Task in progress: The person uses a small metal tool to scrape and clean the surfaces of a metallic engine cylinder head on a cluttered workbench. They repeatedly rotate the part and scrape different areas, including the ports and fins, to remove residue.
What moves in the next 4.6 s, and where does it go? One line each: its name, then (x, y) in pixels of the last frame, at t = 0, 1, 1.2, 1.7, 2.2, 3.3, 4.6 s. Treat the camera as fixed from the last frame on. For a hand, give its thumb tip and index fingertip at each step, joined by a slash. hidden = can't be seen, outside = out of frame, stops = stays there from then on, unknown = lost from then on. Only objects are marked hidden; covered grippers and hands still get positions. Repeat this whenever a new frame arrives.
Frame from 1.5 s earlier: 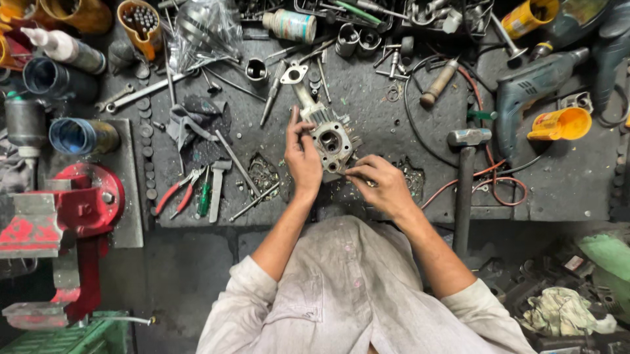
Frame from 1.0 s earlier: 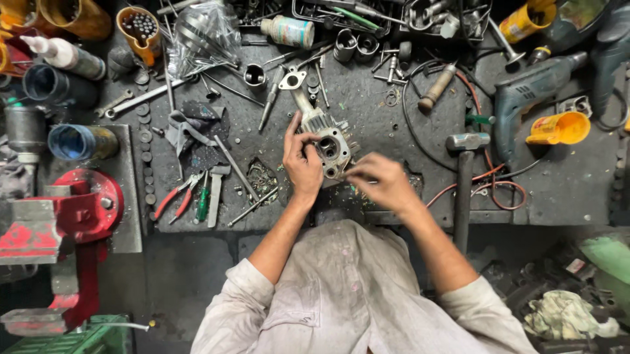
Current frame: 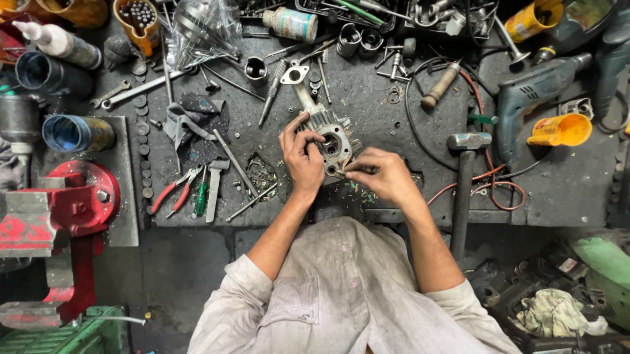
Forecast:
metal engine cylinder head: (329, 145) (330, 145) (331, 145) (332, 147) (331, 147) (333, 146) (328, 164)
small metal scraper blade: (350, 168) (351, 170) (351, 169) (354, 166) (357, 167) (353, 173) (384, 166)
left hand: (309, 143)/(319, 139) (308, 137)/(310, 131) (308, 139)/(313, 134) (309, 142)/(316, 137) (310, 145)/(317, 141) (310, 145)/(318, 142) (325, 187)/(306, 164)
right hand: (350, 167)/(352, 157) (347, 174)/(346, 163) (349, 170)/(350, 159) (349, 172)/(350, 160) (349, 176)/(348, 165) (348, 175)/(355, 167) (382, 173)/(389, 165)

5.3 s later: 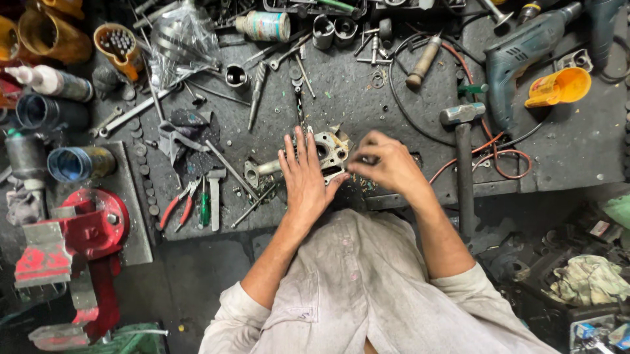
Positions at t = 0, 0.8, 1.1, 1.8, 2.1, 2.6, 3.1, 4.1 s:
small metal scraper blade: (360, 160) (351, 152) (353, 153) (349, 150) (353, 151) (355, 151) (353, 151) (353, 141)

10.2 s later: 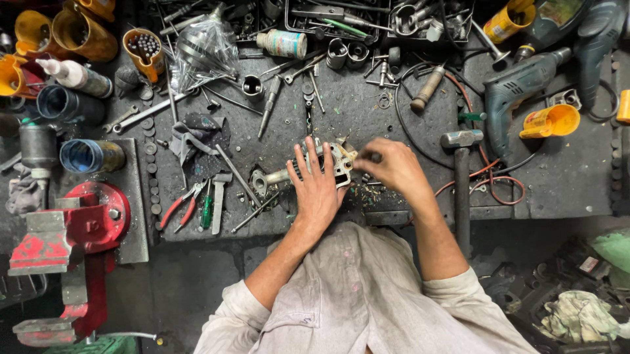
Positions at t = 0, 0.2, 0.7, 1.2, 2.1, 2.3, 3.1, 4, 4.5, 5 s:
metal engine cylinder head: (334, 162) (334, 163) (334, 163) (334, 163) (329, 165) (323, 167) (346, 168) stops
small metal scraper blade: (363, 157) (362, 151) (361, 152) (356, 152) (377, 140) (389, 137) (348, 172) (351, 179) (356, 168) (355, 178)
left hand: (347, 188)/(324, 145) (347, 188)/(325, 145) (348, 187)/(324, 145) (347, 189)/(324, 145) (352, 188)/(321, 144) (318, 162)/(299, 134) (331, 185)/(314, 177) stops
right hand: (356, 163)/(362, 155) (356, 163)/(361, 156) (355, 164)/(363, 157) (348, 164)/(356, 156) (372, 145)/(379, 133) (383, 155)/(392, 127) (345, 180)/(344, 165) (350, 184)/(347, 168) stops

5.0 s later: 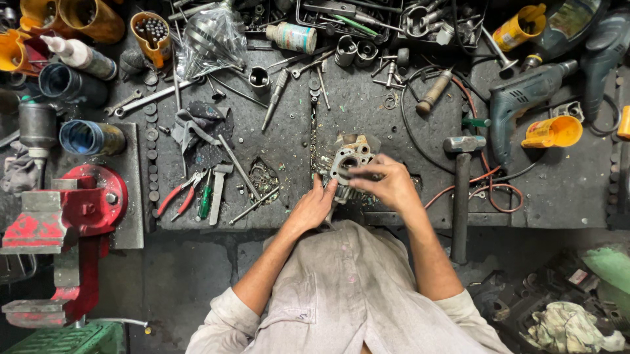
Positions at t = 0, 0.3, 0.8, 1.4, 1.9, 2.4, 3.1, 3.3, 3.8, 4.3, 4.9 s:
metal engine cylinder head: (348, 168) (350, 169) (351, 168) (336, 166) (335, 165) (332, 164) (332, 165) (331, 166) (333, 164) (336, 162) (308, 151)
small metal scraper blade: (358, 176) (356, 170) (360, 183) (395, 171) (363, 181) (364, 169) (366, 156) (367, 162) (362, 167) stops
left hand: (332, 182)/(312, 174) (333, 181)/(315, 172) (337, 184)/(311, 174) (260, 119)/(251, 99) (321, 161)/(310, 139) (316, 162)/(305, 139) (315, 168)/(303, 149) (315, 170)/(301, 152) (318, 169)/(303, 150) (325, 142)/(313, 125) (313, 140)/(306, 118)
right hand: (353, 180)/(355, 163) (355, 183)/(358, 165) (359, 184)/(363, 168) (393, 178)/(400, 168) (358, 190)/(362, 179) (355, 176)/(360, 164) (362, 166)/(365, 153) (361, 175)/(364, 160) (356, 173)/(361, 157) (361, 166)/(361, 152) (370, 177)/(370, 169)

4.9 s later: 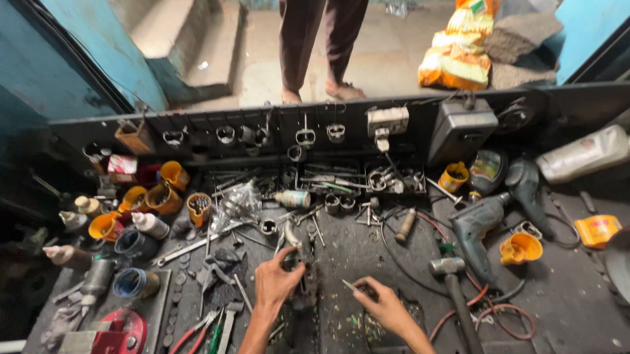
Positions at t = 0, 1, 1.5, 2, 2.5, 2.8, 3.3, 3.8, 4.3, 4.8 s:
metal engine cylinder head: (298, 270) (299, 280) (300, 281) (301, 281) (300, 281) (301, 282) (302, 283) (300, 281) (305, 283) (305, 283)
small metal scraper blade: (351, 287) (320, 293) (328, 284) (323, 283) (326, 284) (322, 285) (319, 277) (312, 265) (319, 276) (322, 283)
right hand: (355, 294)/(355, 287) (320, 295)/(326, 289) (325, 288)/(333, 279) (321, 284)/(330, 277) (323, 286)/(333, 281) (320, 287)/(328, 280) (320, 287)/(321, 277) (319, 283)/(320, 274) (320, 287)/(325, 279) (322, 286)/(330, 280)

